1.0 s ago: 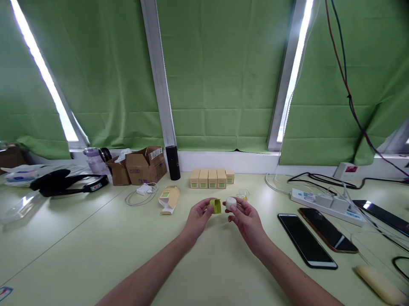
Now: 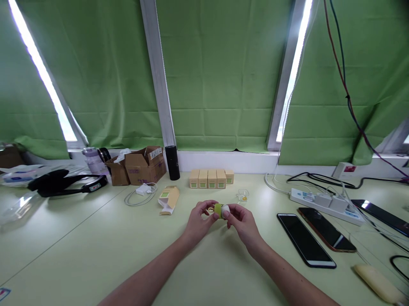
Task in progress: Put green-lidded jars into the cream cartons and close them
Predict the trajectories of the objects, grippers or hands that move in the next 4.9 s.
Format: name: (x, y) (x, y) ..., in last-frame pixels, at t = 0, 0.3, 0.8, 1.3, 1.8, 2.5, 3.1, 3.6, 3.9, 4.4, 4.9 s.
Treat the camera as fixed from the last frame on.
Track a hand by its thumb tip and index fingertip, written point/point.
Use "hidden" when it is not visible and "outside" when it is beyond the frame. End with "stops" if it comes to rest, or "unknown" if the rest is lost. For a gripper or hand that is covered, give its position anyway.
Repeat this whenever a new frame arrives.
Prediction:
left hand: (219, 212)/(217, 204) (221, 215)/(217, 206) (223, 215)/(217, 210) (223, 219)/(220, 199) (220, 214)/(219, 199) (222, 214)/(225, 205) (222, 211)/(223, 202) (220, 210)/(221, 201) (219, 210)/(219, 200) (224, 214)/(221, 199) (223, 213)/(224, 203)
right hand: (223, 211)/(222, 211) (223, 210)/(222, 210) (222, 210)/(220, 212) (225, 209)/(223, 205) (223, 211)/(222, 209) (225, 219)/(217, 209) stops

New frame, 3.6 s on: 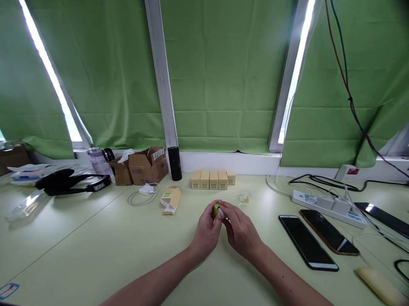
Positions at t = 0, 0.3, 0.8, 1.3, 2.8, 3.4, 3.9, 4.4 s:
left hand: (222, 210)/(223, 202) (221, 211)/(221, 201) (226, 214)/(223, 200) (226, 213)/(226, 203) (215, 214)/(218, 200) (220, 218)/(223, 204) (220, 210)/(219, 206) (216, 201)/(219, 209)
right hand: (227, 218)/(218, 207) (227, 217)/(218, 206) (227, 222)/(219, 207) (227, 219)/(219, 207) (229, 208)/(229, 203) (232, 206)/(226, 213) (235, 205)/(226, 215) (236, 204)/(234, 208)

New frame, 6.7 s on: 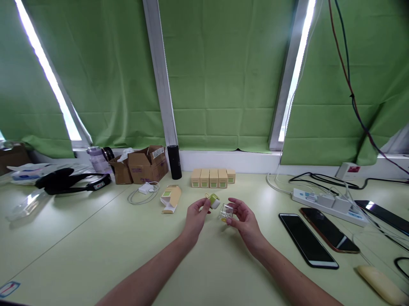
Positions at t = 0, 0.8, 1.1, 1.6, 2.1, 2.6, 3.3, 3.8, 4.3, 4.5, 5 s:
green jar lid: (213, 199) (219, 204) (219, 205) (221, 206) (224, 206) (224, 206) (227, 205) (224, 207) (215, 206) (211, 206) (213, 209)
white plastic lid insert: (215, 203) (221, 210) (221, 211) hidden hidden hidden hidden hidden hidden hidden hidden
small clear glass jar: (226, 212) (223, 215) (223, 215) (224, 216) (224, 213) (224, 212) (229, 210) (225, 212) (216, 210) (212, 212) (212, 217)
left hand: (211, 199)/(214, 202) (217, 205)/(218, 203) (219, 206)/(219, 204) (220, 207)/(220, 206) (223, 213)/(219, 201) (222, 214)/(221, 203) (218, 210)/(218, 201) (226, 215)/(219, 199) (216, 216)/(216, 200) (211, 214)/(213, 201) (210, 218)/(210, 199)
right hand: (226, 219)/(230, 201) (227, 216)/(228, 202) (226, 216)/(228, 202) (226, 216)/(228, 201) (230, 212)/(230, 199) (228, 211)/(227, 202) (237, 205)/(230, 203) (231, 211)/(233, 199) (229, 216)/(234, 199) stops

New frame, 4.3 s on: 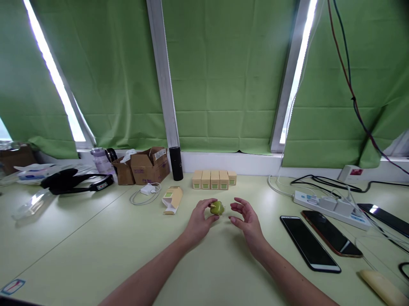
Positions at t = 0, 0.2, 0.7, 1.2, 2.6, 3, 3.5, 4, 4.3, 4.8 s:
small clear glass jar: (217, 212) (213, 213) (212, 220) stops
cream carton with green label: (173, 199) (173, 199) (173, 199) (176, 196) (237, 202) (222, 217) (220, 214) (209, 205) (212, 197) (217, 199)
left hand: (217, 217)/(217, 202) (212, 215)/(214, 203) (211, 219)/(211, 200) (180, 194)/(171, 181) (221, 214)/(223, 193) (214, 215)/(220, 203) (214, 218)/(216, 209) (215, 214)/(208, 195) (210, 203)/(204, 189) (214, 203)/(206, 191)
right hand: (231, 217)/(236, 201) (232, 216)/(236, 201) (231, 216)/(235, 203) (233, 212)/(235, 203) (232, 212)/(238, 200) (233, 223)/(227, 210) (236, 219)/(237, 200) (235, 219)/(237, 199) (234, 219)/(236, 199) (233, 220)/(232, 201)

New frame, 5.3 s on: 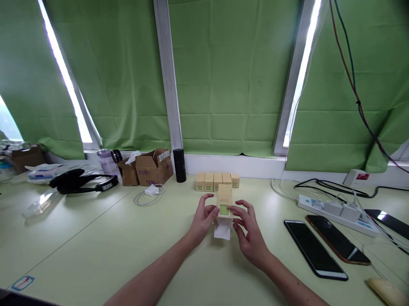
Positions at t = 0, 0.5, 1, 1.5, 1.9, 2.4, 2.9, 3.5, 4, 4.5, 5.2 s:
left hand: (220, 207)/(215, 197) (220, 216)/(220, 200) (224, 217)/(223, 204) (222, 214)/(223, 203) (223, 216)/(225, 205) (226, 221)/(227, 205) (232, 237)/(228, 200) (228, 220)/(224, 201) (225, 217)/(221, 201) (225, 216)/(221, 203) (225, 214)/(221, 205)
right hand: (237, 222)/(229, 209) (240, 217)/(232, 205) (238, 219)/(232, 205) (236, 221)/(232, 206) (236, 218)/(233, 207) (237, 215)/(234, 206) (238, 213)/(236, 203) (238, 217)/(232, 204) (236, 220)/(231, 206) (234, 222)/(230, 207) (235, 219)/(231, 209)

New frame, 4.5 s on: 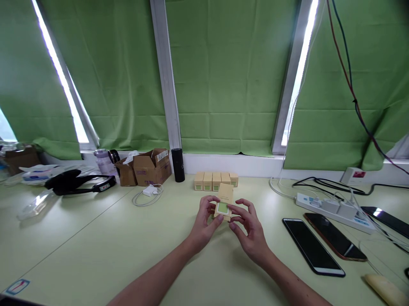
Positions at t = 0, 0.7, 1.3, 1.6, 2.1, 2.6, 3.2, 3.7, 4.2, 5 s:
green jar lid: (213, 216) (213, 216) (213, 216) (213, 216) (213, 216) (213, 216) (218, 217) (230, 216) (243, 205) (237, 203)
small clear glass jar: (215, 221) (215, 221) (215, 221) (215, 221) (215, 221) (215, 221) (218, 224) (229, 222) (237, 206) (235, 209)
cream carton with green label: (224, 203) (225, 202) (225, 200) (225, 193) (211, 197) (202, 195) (209, 203) (216, 210) (222, 216) (224, 220)
left hand: (223, 215)/(219, 202) (223, 213)/(220, 205) (220, 214)/(220, 204) (220, 213)/(218, 202) (217, 208)/(205, 194) (203, 196)/(197, 190) (211, 205)/(204, 195) (217, 211)/(212, 199) (220, 217)/(214, 202) (221, 213)/(221, 202)
right hand: (232, 222)/(229, 207) (233, 219)/(229, 209) (233, 218)/(228, 208) (230, 224)/(225, 208) (225, 236)/(222, 209) (226, 228)/(220, 209) (225, 226)/(223, 206) (234, 222)/(233, 206) (243, 207)/(246, 195) (240, 212)/(247, 197)

